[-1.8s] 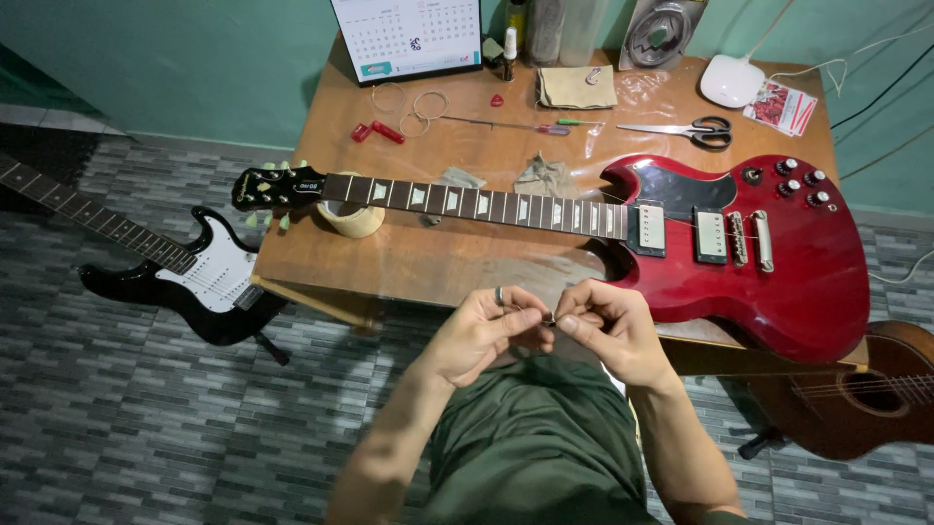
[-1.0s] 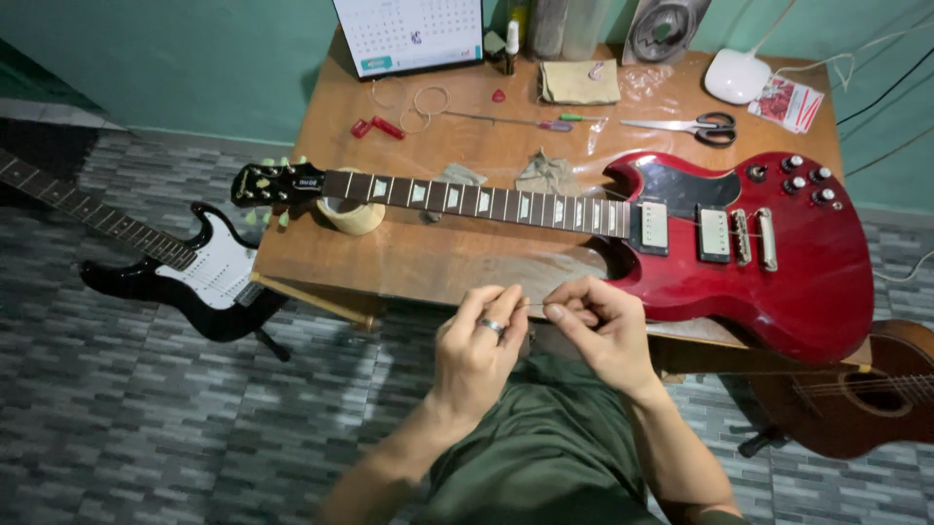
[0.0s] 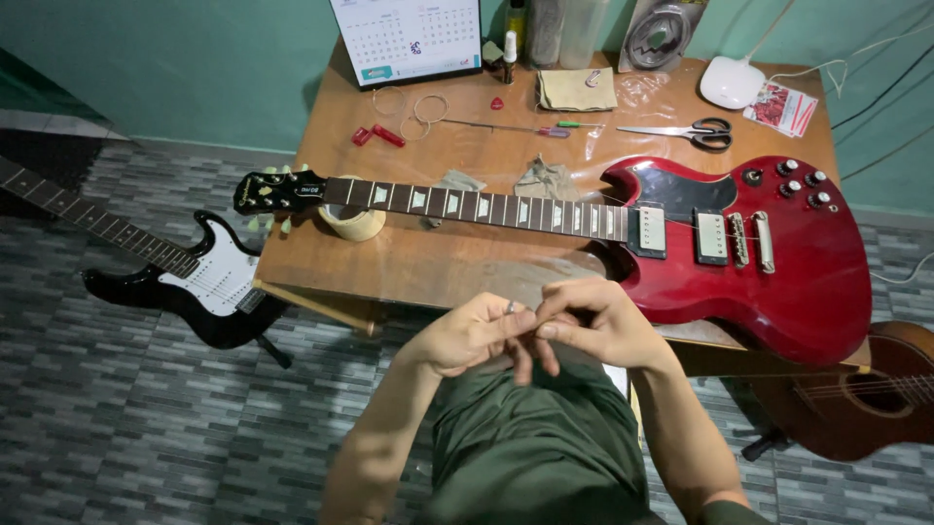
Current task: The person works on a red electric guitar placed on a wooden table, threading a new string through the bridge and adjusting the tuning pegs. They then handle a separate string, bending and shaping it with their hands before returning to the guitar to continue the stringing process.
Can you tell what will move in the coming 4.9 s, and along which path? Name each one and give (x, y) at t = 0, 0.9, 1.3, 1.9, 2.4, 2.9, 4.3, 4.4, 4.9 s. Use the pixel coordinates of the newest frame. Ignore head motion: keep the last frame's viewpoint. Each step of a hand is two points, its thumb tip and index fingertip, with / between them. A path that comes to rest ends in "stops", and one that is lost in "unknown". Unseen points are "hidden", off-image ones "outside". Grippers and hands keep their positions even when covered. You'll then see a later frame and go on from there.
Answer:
thin metal guitar string: (536, 324) (531, 284) (525, 280) (526, 278) (520, 303) (502, 282) (500, 284) (503, 288) (524, 306)
left hand: (538, 314)/(543, 351) (521, 287)/(522, 316) (501, 271)/(485, 298) (483, 274)/(467, 302) (487, 276)/(477, 309) (461, 269)/(457, 306) (451, 274)/(456, 310) (452, 272)/(454, 306) (495, 291)/(503, 322)
right hand: (535, 331)/(530, 332) (543, 289)/(538, 290) (538, 265)/(521, 260) (594, 272)/(570, 266) (545, 299)/(533, 297) (527, 339)/(522, 326) (524, 343)/(517, 328) (531, 339)/(523, 331) (556, 291)/(535, 293)

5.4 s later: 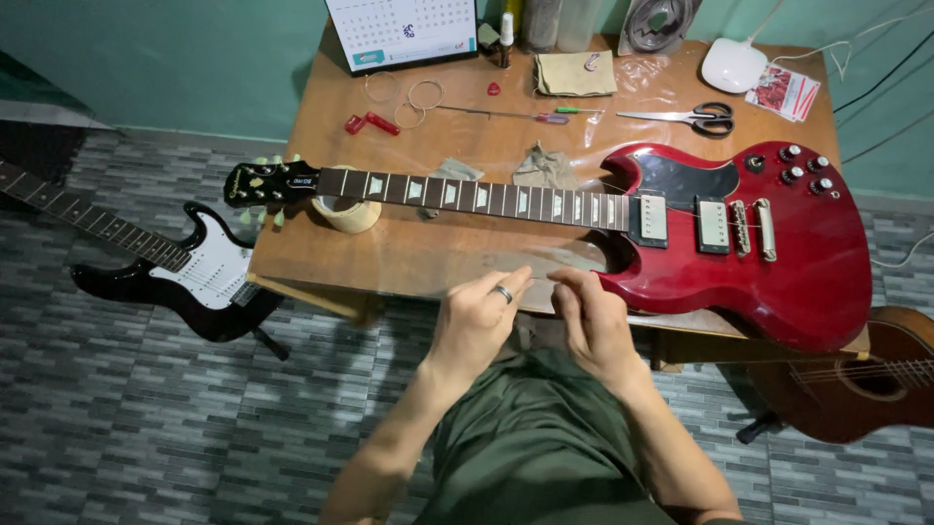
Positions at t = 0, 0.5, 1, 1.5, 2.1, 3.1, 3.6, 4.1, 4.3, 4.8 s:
thin metal guitar string: (537, 292) (536, 294) (543, 292) (546, 292) (556, 283) (565, 304) (556, 310) (565, 310) (551, 295) (539, 280)
left hand: (516, 278)/(533, 275) (529, 282)/(533, 272) (521, 279)/(526, 268) (534, 281)/(538, 275) (533, 280)/(535, 271) (554, 296)/(559, 309) (545, 296)/(549, 306) (538, 291)/(549, 301) (512, 268)/(522, 274) (497, 269)/(509, 273)
right hand: (565, 288)/(548, 276) (551, 294)/(540, 291) (566, 298)/(560, 275) (572, 293)/(556, 288) (616, 296)/(584, 273) (576, 290)/(576, 277) (584, 320)/(565, 311) (598, 291)/(584, 290) (595, 296)/(583, 285) (562, 327)/(562, 321)

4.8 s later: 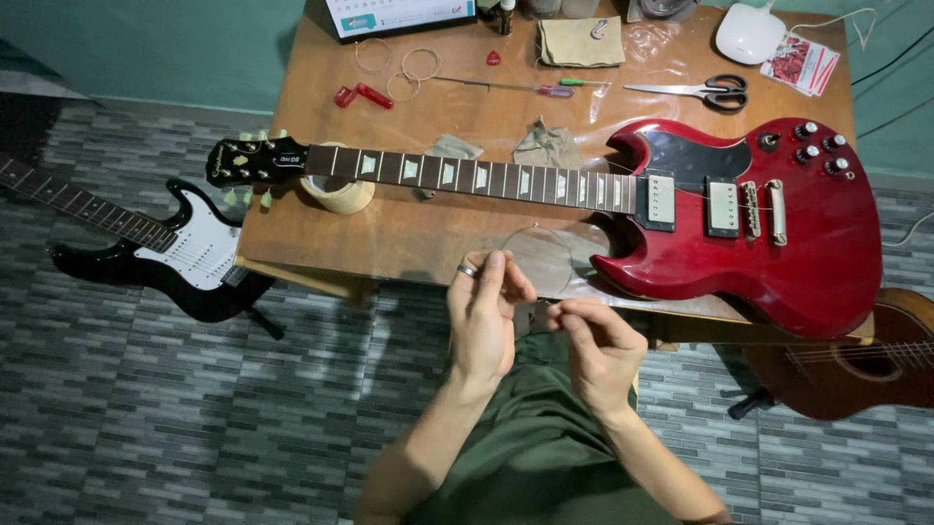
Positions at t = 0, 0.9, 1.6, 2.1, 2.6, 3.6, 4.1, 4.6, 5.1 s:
thin metal guitar string: (540, 265) (552, 270) (526, 268) (517, 276) (528, 292) (547, 299) (552, 316) (558, 344) (548, 326)
left hand: (496, 254)/(508, 258) (513, 282)/(521, 277) (551, 285)/(536, 285) (540, 290)/(529, 288) (467, 275)/(487, 253) (534, 292)/(536, 297) (544, 325)/(545, 318) (556, 352)/(556, 330) (528, 315)/(537, 311)
right hand: (563, 313)/(563, 307) (589, 287)/(594, 283) (586, 275)/(574, 255) (549, 287)/(544, 276) (556, 299)/(555, 306) (559, 302)/(552, 302) (560, 311)/(561, 307) (554, 346)/(561, 354) (565, 326)/(561, 325)

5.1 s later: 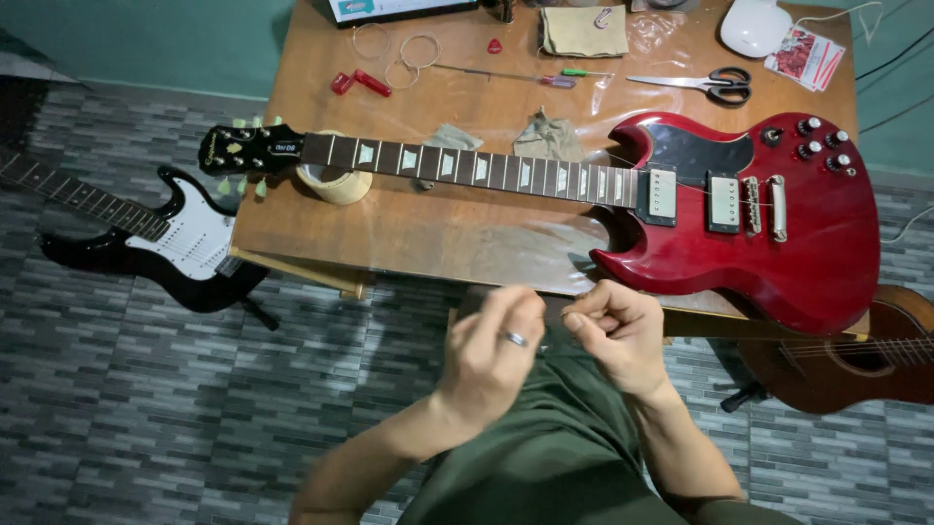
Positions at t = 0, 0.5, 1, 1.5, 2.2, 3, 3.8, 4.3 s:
thin metal guitar string: (555, 318) (560, 319) (559, 304) (561, 307) (565, 319) (556, 327) (583, 309) (578, 295)
left hand: (535, 307)/(545, 303) (542, 320)/(549, 309) (540, 314)/(556, 303) (539, 307)/(552, 310) (542, 321)/(553, 322) (540, 322)/(539, 323) (568, 322)/(568, 321) (567, 304)/(561, 286)
right hand: (570, 318)/(566, 318) (570, 320)/(571, 313) (567, 305)/(568, 301) (569, 309)/(575, 298) (577, 324)/(584, 308) (574, 329)/(569, 330) (608, 301)/(614, 301) (600, 303)/(606, 301)

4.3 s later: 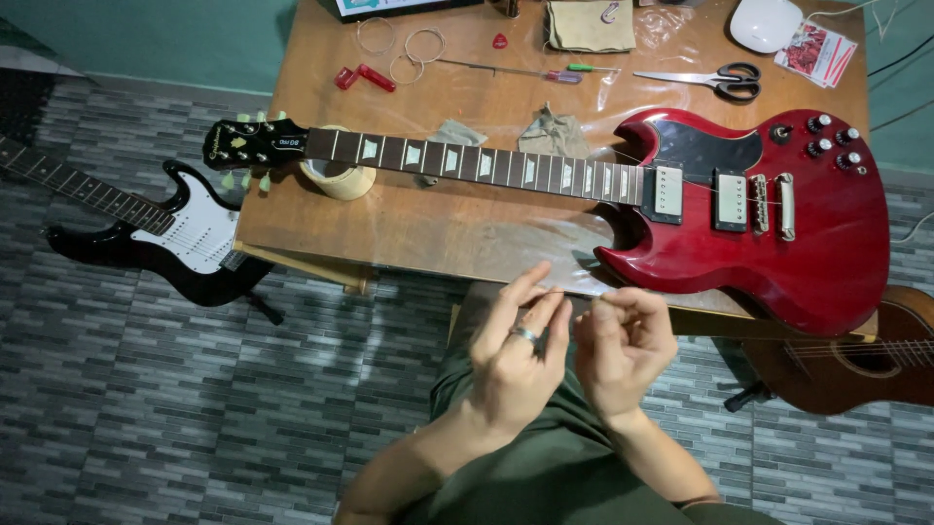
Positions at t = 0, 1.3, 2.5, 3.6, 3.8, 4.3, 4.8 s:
thin metal guitar string: (578, 296) (457, 20) (464, 30) stops
thin metal guitar string: hidden hidden (453, 214) (309, 116) (339, 174) (535, 227) (578, 307)
left hand: (567, 305)/(562, 287) (467, 35)/(477, 36) (247, 234)/(259, 234) (258, 137)/(284, 118) (307, 190)/(332, 206) (464, 226)/(490, 242) (551, 319)/(553, 314)
right hand: (601, 304)/(607, 302) (547, 244)/(541, 239) (687, 192)/(698, 175) (331, 105)/(334, 112) (403, 139)/(401, 145) (615, 230)/(604, 226) (613, 303)/(603, 309)

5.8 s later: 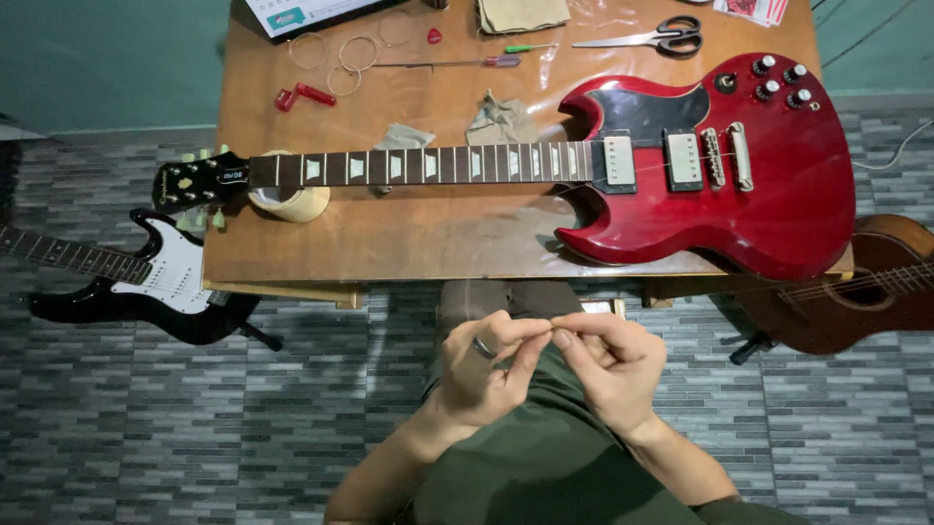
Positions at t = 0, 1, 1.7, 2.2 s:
thin metal guitar string: (552, 327) (521, 349) (541, 338) (514, 331)
left hand: (546, 338)/(539, 327) (513, 353)/(512, 360) (523, 343)/(527, 343) (470, 331)/(472, 329)
right hand: (557, 334)/(558, 325) (558, 354)/(525, 354) (557, 341)/(544, 333) (562, 340)/(549, 331)

